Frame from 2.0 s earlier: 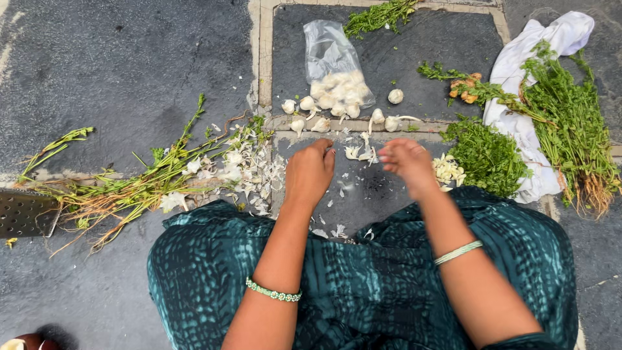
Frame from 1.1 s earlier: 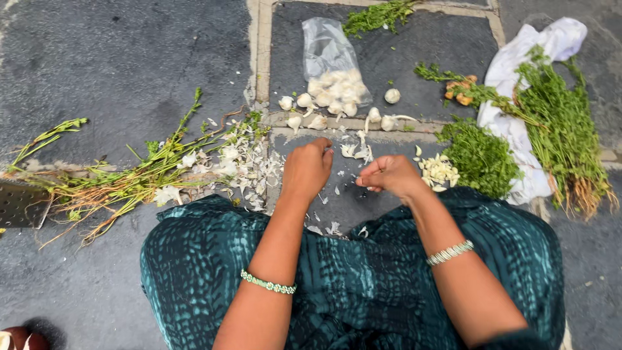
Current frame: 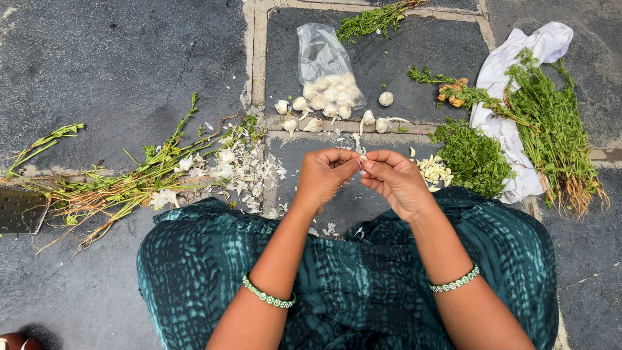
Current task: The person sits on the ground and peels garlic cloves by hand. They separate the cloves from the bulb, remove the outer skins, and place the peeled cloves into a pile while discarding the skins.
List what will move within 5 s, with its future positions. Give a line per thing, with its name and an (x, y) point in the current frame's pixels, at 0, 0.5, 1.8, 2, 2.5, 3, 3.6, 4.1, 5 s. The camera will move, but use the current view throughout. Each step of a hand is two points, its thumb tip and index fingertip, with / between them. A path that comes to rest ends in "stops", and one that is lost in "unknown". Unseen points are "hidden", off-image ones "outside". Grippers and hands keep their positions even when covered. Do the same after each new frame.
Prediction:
left hand: (360, 161)/(360, 158) (361, 164)/(360, 159) (356, 154)/(356, 150) (365, 165)/(361, 151) (361, 158)/(360, 152) (355, 153)/(361, 140) (364, 159)/(357, 157) (366, 160)/(361, 157) (366, 156)/(368, 150)

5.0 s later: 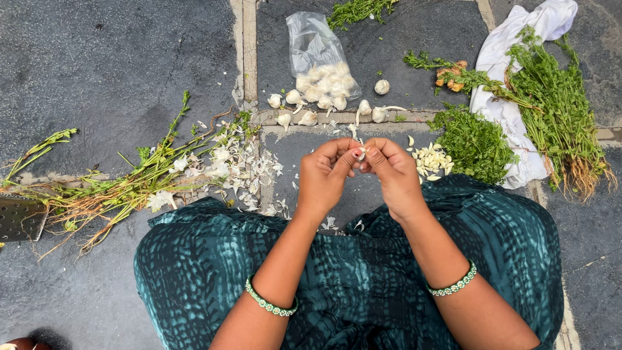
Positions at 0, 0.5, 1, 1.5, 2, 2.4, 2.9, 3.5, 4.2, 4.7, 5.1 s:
plump garlic clove: hidden hidden hidden hidden hidden hidden hidden hidden (345, 175) (354, 179) (353, 152)
left hand: (357, 151)/(360, 145) (350, 149)/(352, 141) (356, 151)/(356, 147) (346, 146)/(349, 141) (355, 172)/(359, 140) (298, 142)/(281, 120) (270, 141)/(250, 129) (279, 139)/(263, 128) (286, 144)/(276, 132) (309, 145)/(305, 134) (347, 160)/(345, 148)
right hand: (371, 149)/(361, 152) (372, 153)/(371, 153) (367, 158)/(368, 150) (376, 147)/(363, 154) (380, 149)/(357, 156) (422, 165)/(419, 157) (340, 182)/(337, 167) (333, 158)/(329, 150) (352, 178)/(349, 174) (354, 177)/(357, 172) (368, 157)/(365, 151)

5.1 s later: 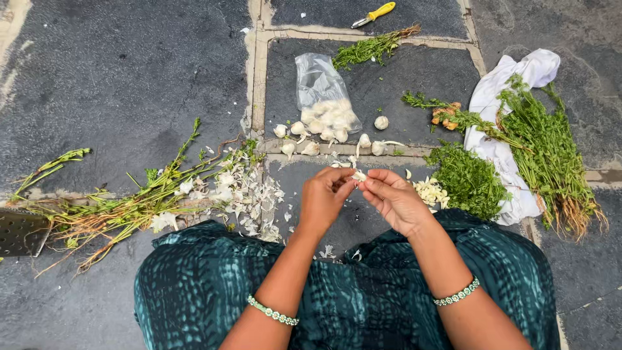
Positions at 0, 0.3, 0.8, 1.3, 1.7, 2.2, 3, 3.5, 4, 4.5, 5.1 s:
left hand: (353, 183)/(351, 172) (352, 177)/(350, 171) (373, 192)/(369, 187) (356, 174)/(355, 169) (355, 174)/(358, 171) (355, 175)/(356, 173) (354, 179)/(354, 172) (350, 176)/(349, 174) (351, 171)/(348, 166) (362, 180)/(359, 164) (354, 170)/(361, 168)
right hand: (372, 181)/(369, 175) (367, 180)/(363, 176) (378, 173)/(373, 168) (370, 176)/(366, 170) (368, 177)/(363, 171) (364, 178)/(358, 172) (362, 180)/(360, 174) (364, 180)/(361, 173) (363, 183)/(356, 180) (371, 175)/(367, 176) (376, 171)/(367, 174)

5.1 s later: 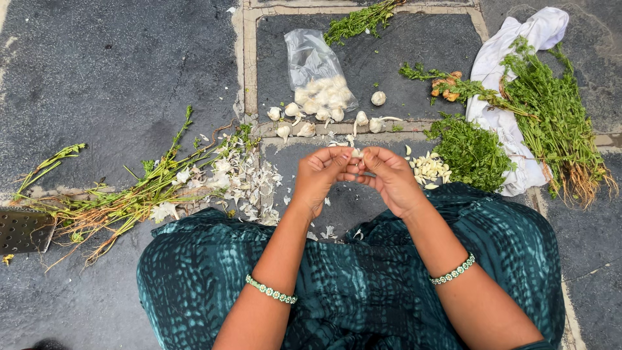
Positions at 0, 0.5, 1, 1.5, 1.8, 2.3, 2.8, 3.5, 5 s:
plump garlic clove: (356, 154) (322, 168) (365, 163) hidden hidden hidden hidden hidden hidden
white garlic clove: hidden hidden hidden hidden (336, 145) (347, 187) (355, 181) (337, 167) (338, 166)
left hand: (346, 154)/(354, 152) (304, 138)/(325, 139) (303, 141)/(328, 139) (282, 135)/(299, 136) (285, 141)/(294, 138) (314, 157)/(317, 150) (317, 159)/(320, 153) (333, 168)/(334, 163) (332, 167)/(334, 162)
right hand: (370, 154)/(361, 157) (354, 194)/(354, 187) (365, 170)/(363, 162) (369, 156)/(370, 149) (342, 147)/(336, 141) (353, 190)/(349, 187) (356, 181)/(358, 177) (345, 164)/(341, 164) (349, 164)/(342, 167)

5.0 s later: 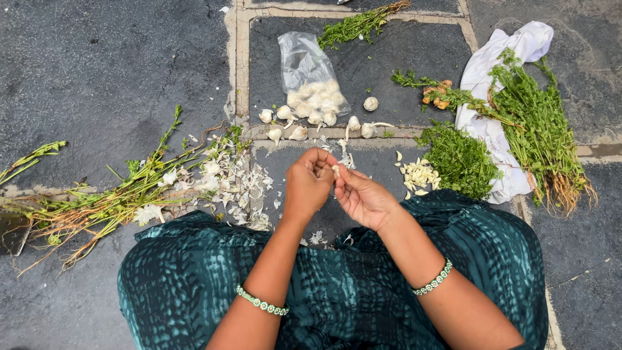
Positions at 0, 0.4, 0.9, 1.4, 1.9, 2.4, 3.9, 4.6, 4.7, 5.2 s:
white garlic clove: (335, 169) (357, 161) (342, 176) (342, 163) (339, 162) (341, 162) (346, 162) stops
left hand: (329, 170)/(332, 165) (300, 155)/(307, 149) (314, 158)/(319, 152) (338, 166)/(339, 166) (337, 166)/(339, 163) (340, 168)/(341, 164) (332, 156)/(326, 137) (343, 162)/(347, 161) (343, 160)/(346, 159) (341, 162)/(340, 161)
right hand: (346, 168)/(338, 170) (364, 159)/(360, 156) (350, 174)/(350, 174) (352, 166)/(350, 162) (348, 165)/(342, 161) (350, 162)/(341, 161) (353, 165)/(351, 162) (359, 163)/(353, 168) (355, 161)/(350, 167) (352, 161)/(350, 164)

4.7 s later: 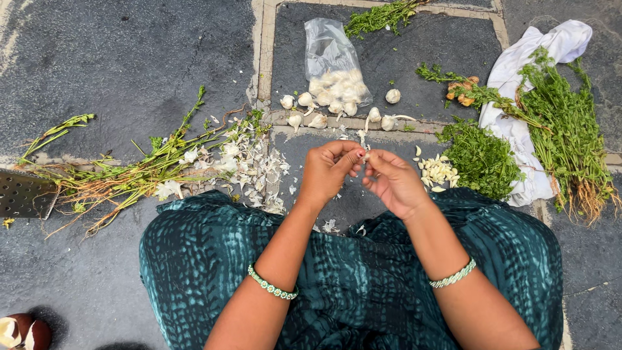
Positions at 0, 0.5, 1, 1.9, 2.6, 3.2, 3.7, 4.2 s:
white garlic clove: (366, 157) (364, 158) (360, 158) (332, 171) (332, 171) hidden hidden hidden
unpeeled garlic clove: hidden hidden hidden hidden hidden hidden (336, 124) (361, 159)
left hand: (361, 150)/(364, 149) (359, 152)/(358, 151) (355, 150)/(358, 154) (321, 137)/(321, 133) (296, 139)/(282, 124) (287, 140)/(270, 128) (296, 144)/(288, 132) (356, 165)/(357, 164)
right hand: (374, 152)/(367, 158) (371, 152)/(368, 154) (367, 152)/(363, 153) (353, 190)/(347, 185) (431, 179)/(436, 160) (328, 157)/(319, 150) (337, 141)/(334, 133) (369, 159)/(364, 155)

